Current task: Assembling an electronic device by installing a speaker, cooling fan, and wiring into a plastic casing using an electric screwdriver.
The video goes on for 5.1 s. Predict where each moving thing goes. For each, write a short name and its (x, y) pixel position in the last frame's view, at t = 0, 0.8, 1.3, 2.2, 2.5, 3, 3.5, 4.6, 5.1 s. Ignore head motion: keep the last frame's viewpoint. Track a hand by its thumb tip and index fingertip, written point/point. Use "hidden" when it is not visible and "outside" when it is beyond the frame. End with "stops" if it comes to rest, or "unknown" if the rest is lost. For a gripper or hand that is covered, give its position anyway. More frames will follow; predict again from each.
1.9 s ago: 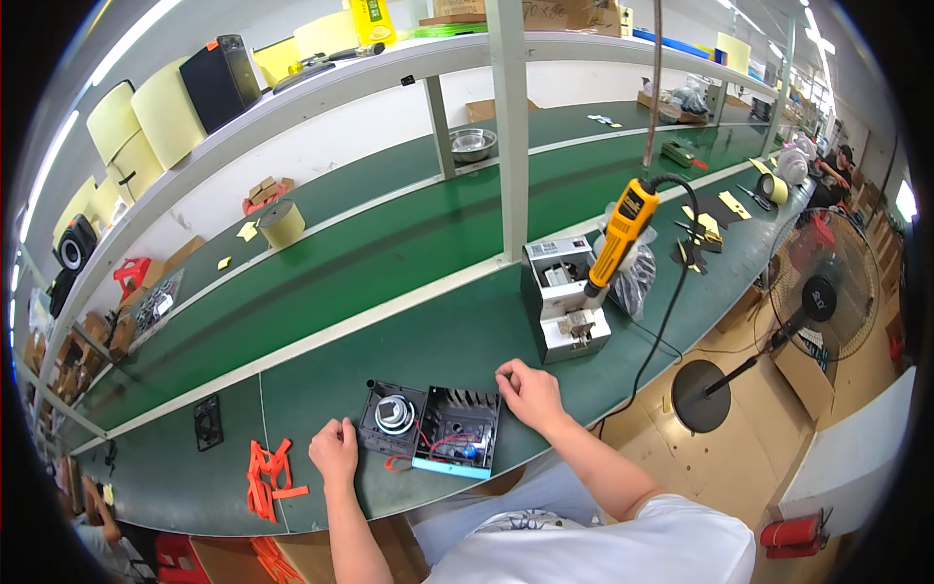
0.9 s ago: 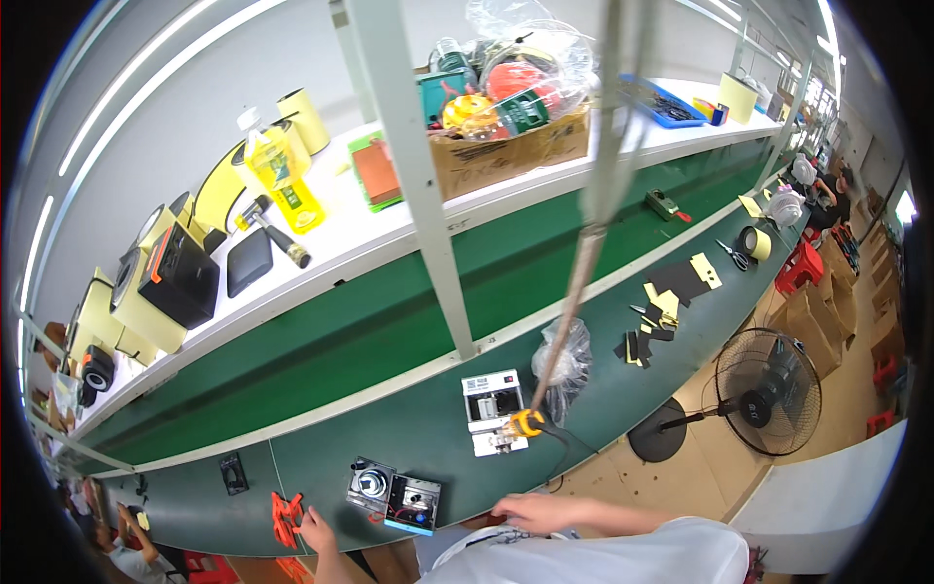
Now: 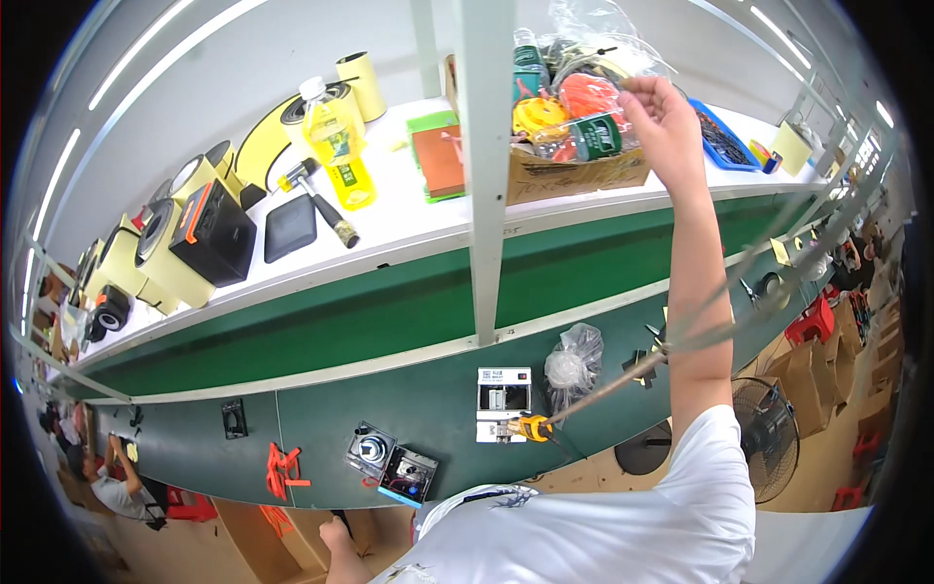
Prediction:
teal and black speaker box: (527, 82) (489, 86) (491, 78) (501, 86) stops
clear bottle with green label: (588, 139) (588, 139) (588, 139) (588, 139) (588, 139) (567, 137) hidden (562, 59) hidden
orange strap: hidden hidden hidden hidden hidden hidden (573, 149) (567, 153) (599, 100)
left hand: (337, 516)/(336, 521) (343, 525)/(341, 531) (339, 524)/(340, 532) (336, 524)/(346, 532) (338, 523)/(348, 531) (336, 523)/(341, 530) (345, 524)/(351, 533) (340, 549)/(350, 553) (344, 540)/(356, 544)
right hand: (623, 96)/(624, 86) (486, 86)/(518, 81) (511, 83)/(528, 71) (585, 74)/(612, 55) (666, 85)/(693, 98) (629, 113)/(626, 114) (711, 45)/(721, 47) (583, 161)/(559, 149) (605, 106)/(601, 86)

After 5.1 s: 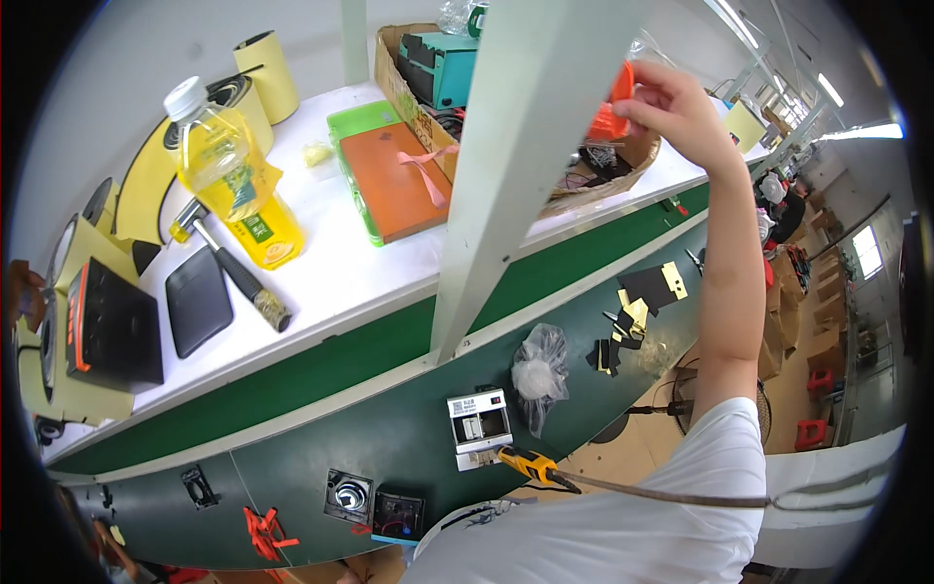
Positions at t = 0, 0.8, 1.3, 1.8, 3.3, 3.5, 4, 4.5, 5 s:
thin orange plastic strip: hidden hidden hidden hidden (77, 359) (77, 359) (53, 381) (385, 530) (456, 508)
left hand: outside (348, 526)/(359, 533) (343, 507)/(354, 513) (361, 556)/(352, 558) (265, 497)/(270, 509) (73, 419)/(73, 418) (56, 407)/(46, 398) (357, 544)/(344, 536) (377, 534)/(354, 512)
right hand: (616, 108)/(607, 79) (564, 146)/(554, 125) (580, 112)/(585, 97) (635, 134)/(632, 123) (536, 447)/(544, 446) (511, 449)/(520, 448) (512, 474)/(520, 473) (420, 550)/(409, 541) (444, 523)/(437, 521)

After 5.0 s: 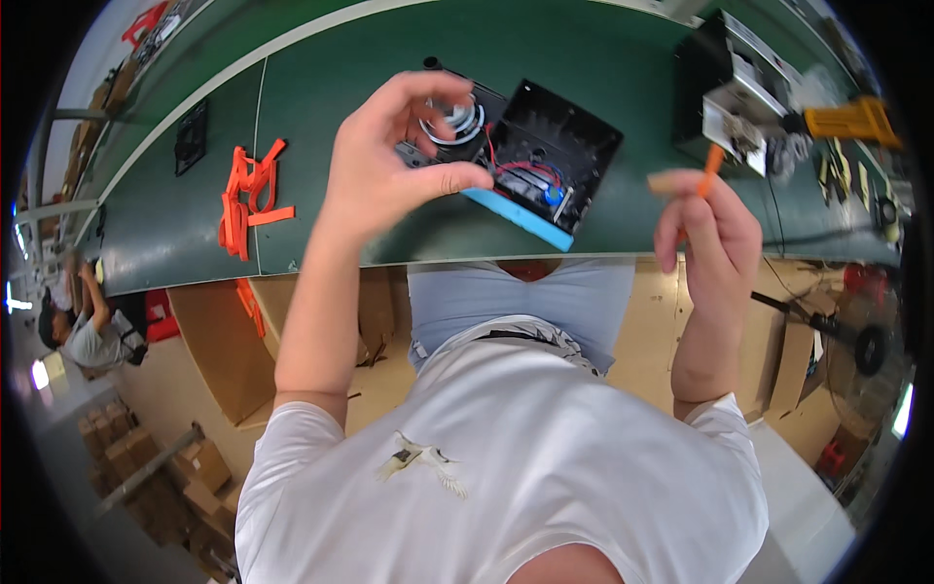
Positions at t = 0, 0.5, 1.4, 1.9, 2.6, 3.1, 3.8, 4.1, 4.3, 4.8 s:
black casing with blue panel: (546, 161) (543, 169) (542, 189) (539, 191) (545, 194) (546, 194) (545, 193) (546, 195) stops
black panel with speaker: (452, 123) (452, 123) (414, 112) stops
thin orange plastic strip: (705, 182) (673, 207) (559, 129) (558, 127) stops
left hand: (485, 183)/(466, 87) (476, 204)/(552, 83) (508, 227)/(531, 102) (508, 232)/(535, 104) (505, 228)/(527, 106) (513, 234)/(540, 100) (511, 232)/(537, 98) (511, 232)/(537, 99) (513, 231)/(541, 99) (508, 227)/(532, 101)
right hand: (684, 195)/(664, 186) (675, 227)/(667, 216) (566, 136)/(562, 122) (570, 134)/(562, 117) (559, 120)/(547, 109) stops

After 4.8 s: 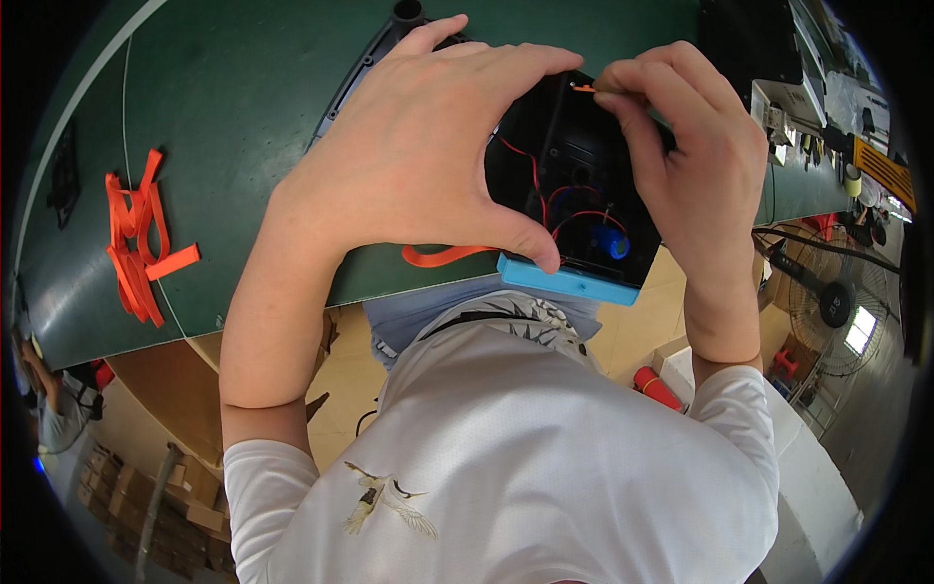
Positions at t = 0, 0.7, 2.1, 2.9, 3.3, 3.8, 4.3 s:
black casing with blue panel: (575, 194) (572, 192) (569, 187) (607, 116) (583, 138) (567, 149) (567, 167)
black panel with speaker: (363, 70) (365, 61) (357, 66) (417, 109) stops
thin orange plastic strip: (590, 89) (582, 89) (579, 88) (607, 13) (631, 47) stops
left hand: (535, 252)/(579, 62) (525, 257)/(563, 63) (523, 248)/(559, 64) (323, 74)/(327, 94) (342, 116)/(319, 103) (350, 136)/(334, 142) (341, 159)/(331, 170)
right hand: (618, 92)/(615, 77) (617, 90)/(618, 76) (612, 94)/(610, 82) (640, 19)/(633, 10) (695, 65)/(691, 45) (601, 268)/(623, 208) (626, 259)/(653, 196)

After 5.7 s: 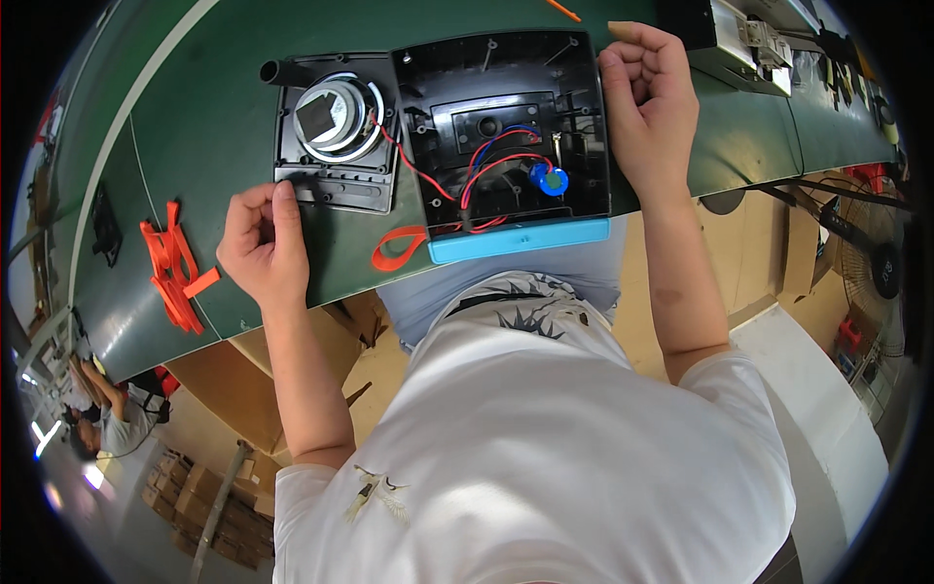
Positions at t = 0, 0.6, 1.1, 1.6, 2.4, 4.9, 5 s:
left hand: (283, 183)/(282, 194) (284, 182)/(283, 192) (284, 187)/(289, 214) outside/(452, 583) outside/(395, 574) (274, 96)/(264, 51) (292, 89)/(282, 38)

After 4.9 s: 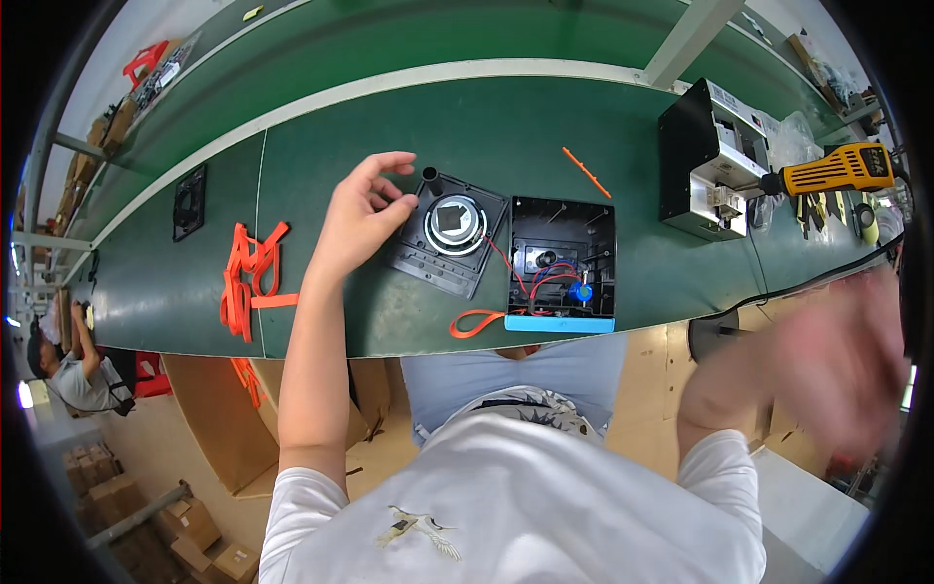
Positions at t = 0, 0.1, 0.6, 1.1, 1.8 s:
yellow electric screwdriver: (832, 171) (832, 171) (832, 171) (832, 171) (843, 260)
left hand: (407, 196)/(410, 162) (420, 196)/(423, 158) (413, 204)/(425, 179) (386, 190)/(404, 165) (389, 182)/(407, 159)
right hand: (852, 340)/(852, 307) (808, 258)/(791, 224) (570, 144)/(572, 142) (787, 206)/(801, 219) (862, 255)/(848, 189)

